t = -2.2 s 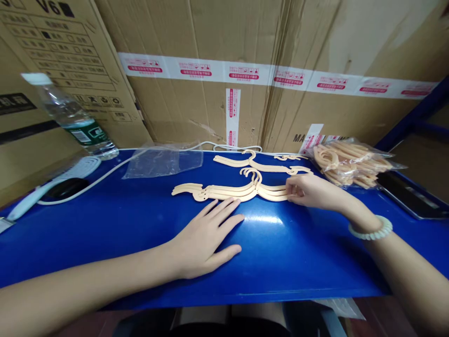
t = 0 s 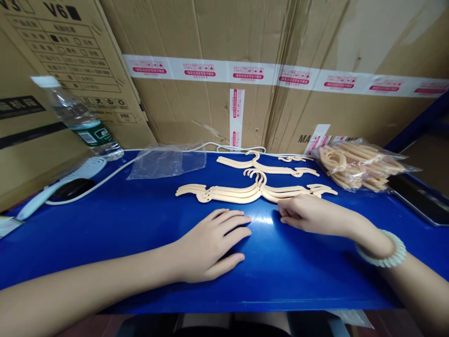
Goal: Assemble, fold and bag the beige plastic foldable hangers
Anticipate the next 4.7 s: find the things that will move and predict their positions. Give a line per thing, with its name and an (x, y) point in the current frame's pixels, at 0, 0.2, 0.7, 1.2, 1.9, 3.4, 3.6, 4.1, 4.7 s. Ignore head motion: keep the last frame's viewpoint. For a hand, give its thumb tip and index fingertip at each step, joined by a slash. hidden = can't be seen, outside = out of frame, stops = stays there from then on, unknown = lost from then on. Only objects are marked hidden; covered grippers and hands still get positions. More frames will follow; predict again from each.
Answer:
beige foldable hanger: (255, 166) (255, 166) (255, 166) (255, 166) (255, 166) (262, 150) (270, 166) (273, 187) (267, 194)
left hand: (242, 256)/(252, 236) (243, 256)/(253, 236) (242, 256)/(252, 236) (243, 256)/(253, 237) (242, 247)/(254, 232) (207, 179)/(202, 180) (205, 183)/(201, 187) (211, 192)/(208, 196) (211, 197)/(200, 200)
right hand: (284, 218)/(288, 222) (284, 217)/(288, 222) (284, 218)/(287, 222) (301, 163)/(297, 163) (299, 148)/(293, 148) (283, 166)/(282, 162) (288, 183)/(286, 179) (290, 194)/(287, 190) (288, 198)/(285, 199)

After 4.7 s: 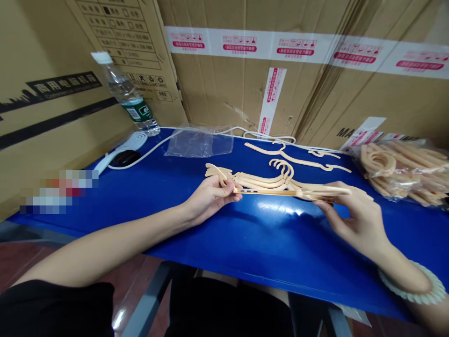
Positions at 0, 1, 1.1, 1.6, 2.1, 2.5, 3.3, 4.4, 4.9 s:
beige foldable hanger: (297, 193) (295, 190) (295, 188) (304, 168) (290, 180) (285, 194) (290, 186) stops
left hand: (241, 187)/(231, 188) (239, 186)/(227, 185) (239, 184)/(226, 184) (241, 180)/(235, 182) (253, 244)/(264, 241) (252, 233)/(259, 219) (252, 231)/(261, 212) (253, 234)/(263, 224) (257, 233)/(264, 225)
right hand: (318, 201)/(316, 201) (314, 203)/(309, 201) (314, 203)/(310, 200) (317, 195)/(319, 191) (315, 202)/(315, 202) (314, 207)/(311, 209) (320, 196)/(315, 196) (359, 195)/(346, 195) (357, 193)/(356, 182)

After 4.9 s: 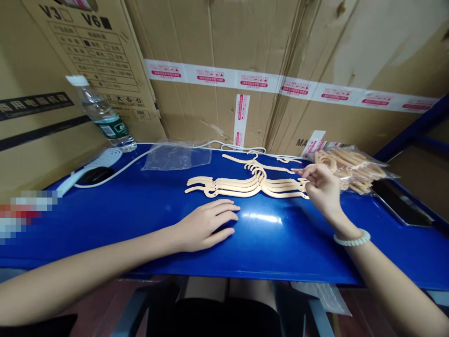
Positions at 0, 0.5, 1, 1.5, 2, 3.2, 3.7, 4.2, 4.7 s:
beige foldable hanger: (254, 160) (254, 160) (254, 160) (254, 160) (254, 160) (254, 159) (257, 150) (269, 165) (276, 172)
left hand: (233, 230)/(239, 222) (245, 228)/(248, 224) (243, 229)/(247, 225) (243, 230)/(247, 226) (243, 231)/(248, 227) (222, 174)/(217, 182) (210, 164)/(203, 165) (219, 172)/(214, 175) (220, 177)/(212, 179)
right hand: (308, 186)/(305, 177) (316, 186)/(309, 185) (308, 158)/(302, 160) (281, 158)/(281, 157) (281, 160)/(280, 158) (274, 166)/(270, 164) (282, 161)/(283, 161) (289, 180)/(288, 179) (291, 182)/(291, 180)

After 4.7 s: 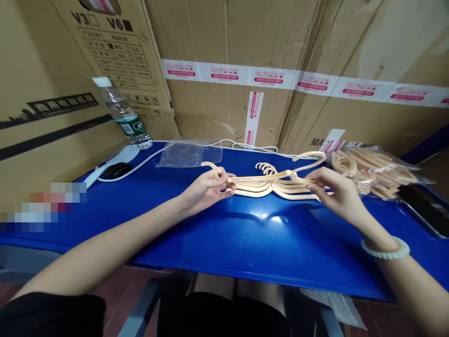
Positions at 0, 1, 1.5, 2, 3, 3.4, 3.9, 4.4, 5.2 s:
beige foldable hanger: (272, 189) (272, 189) (272, 189) (272, 189) (265, 170) stops
beige foldable hanger: (291, 173) (279, 168) (281, 167) (274, 195) (264, 173) stops
stack of three beige hangers: (272, 183) (272, 183) (272, 183) (272, 183) (265, 165) stops
left hand: (233, 177)/(225, 179) (227, 176)/(216, 179) (251, 245)/(265, 238) (251, 238)/(258, 218) (246, 202)/(249, 189) (242, 194)/(245, 183) (216, 169)/(219, 168) (215, 169)/(216, 168) (218, 173)/(220, 170)
right hand: (307, 185)/(307, 183) (298, 194)/(295, 190) (305, 197)/(310, 193) (304, 207)/(305, 208) (293, 183)/(285, 178) (298, 183)/(289, 176) (315, 175)/(307, 170) (323, 174)/(321, 170) (325, 171)/(318, 165)

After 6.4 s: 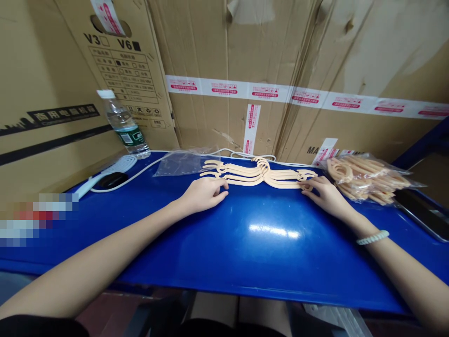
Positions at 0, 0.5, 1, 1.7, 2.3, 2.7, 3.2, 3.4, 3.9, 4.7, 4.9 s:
beige foldable hanger: (264, 180) (267, 181) (284, 161) (260, 174) (258, 172) (263, 175) (263, 216) (260, 235) (262, 225) (266, 229) (266, 231)
left hand: (225, 192)/(226, 190) (228, 187)/(229, 184) (235, 188)/(234, 186) (240, 195)/(241, 177) (239, 190)/(237, 185) (241, 192)/(239, 186) (244, 191)/(239, 182) (250, 197)/(239, 182) (251, 206)/(258, 196) (255, 215)/(264, 196) (250, 219)/(265, 198)
right hand: (302, 190)/(298, 184) (305, 193)/(306, 194) (322, 185)/(321, 181) (305, 196)/(301, 192) (305, 192)/(296, 187) (296, 192)/(293, 179) (295, 191)/(293, 183) (285, 202)/(285, 192) (276, 219)/(262, 200) (276, 221)/(273, 214) (273, 223)/(269, 217)

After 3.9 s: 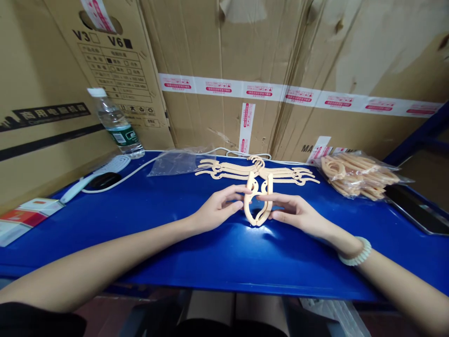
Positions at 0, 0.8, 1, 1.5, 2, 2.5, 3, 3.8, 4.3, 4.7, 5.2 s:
beige foldable hanger: (258, 175) (258, 175) (258, 175) (258, 175) (258, 175) (258, 175) (258, 175) (258, 175) (264, 173) (282, 153) (260, 172)
left hand: (245, 203)/(252, 193) (248, 212)/(258, 194) (244, 216)/(259, 195) (244, 218)/(256, 195) (242, 214)/(248, 209) (242, 212)/(248, 206) (238, 209)/(246, 201) (236, 202)/(243, 196) (237, 200)/(243, 192) (230, 186)/(230, 174) (232, 190)/(236, 179)
right hand: (270, 216)/(256, 197) (269, 217)/(266, 211) (267, 220)/(263, 214) (264, 226)/(257, 199) (268, 220)/(261, 215) (271, 219)/(260, 211) (275, 214)/(265, 203) (291, 189)/(285, 179) (293, 186)/(296, 187) (312, 179)/(310, 174) (296, 194)/(290, 188)

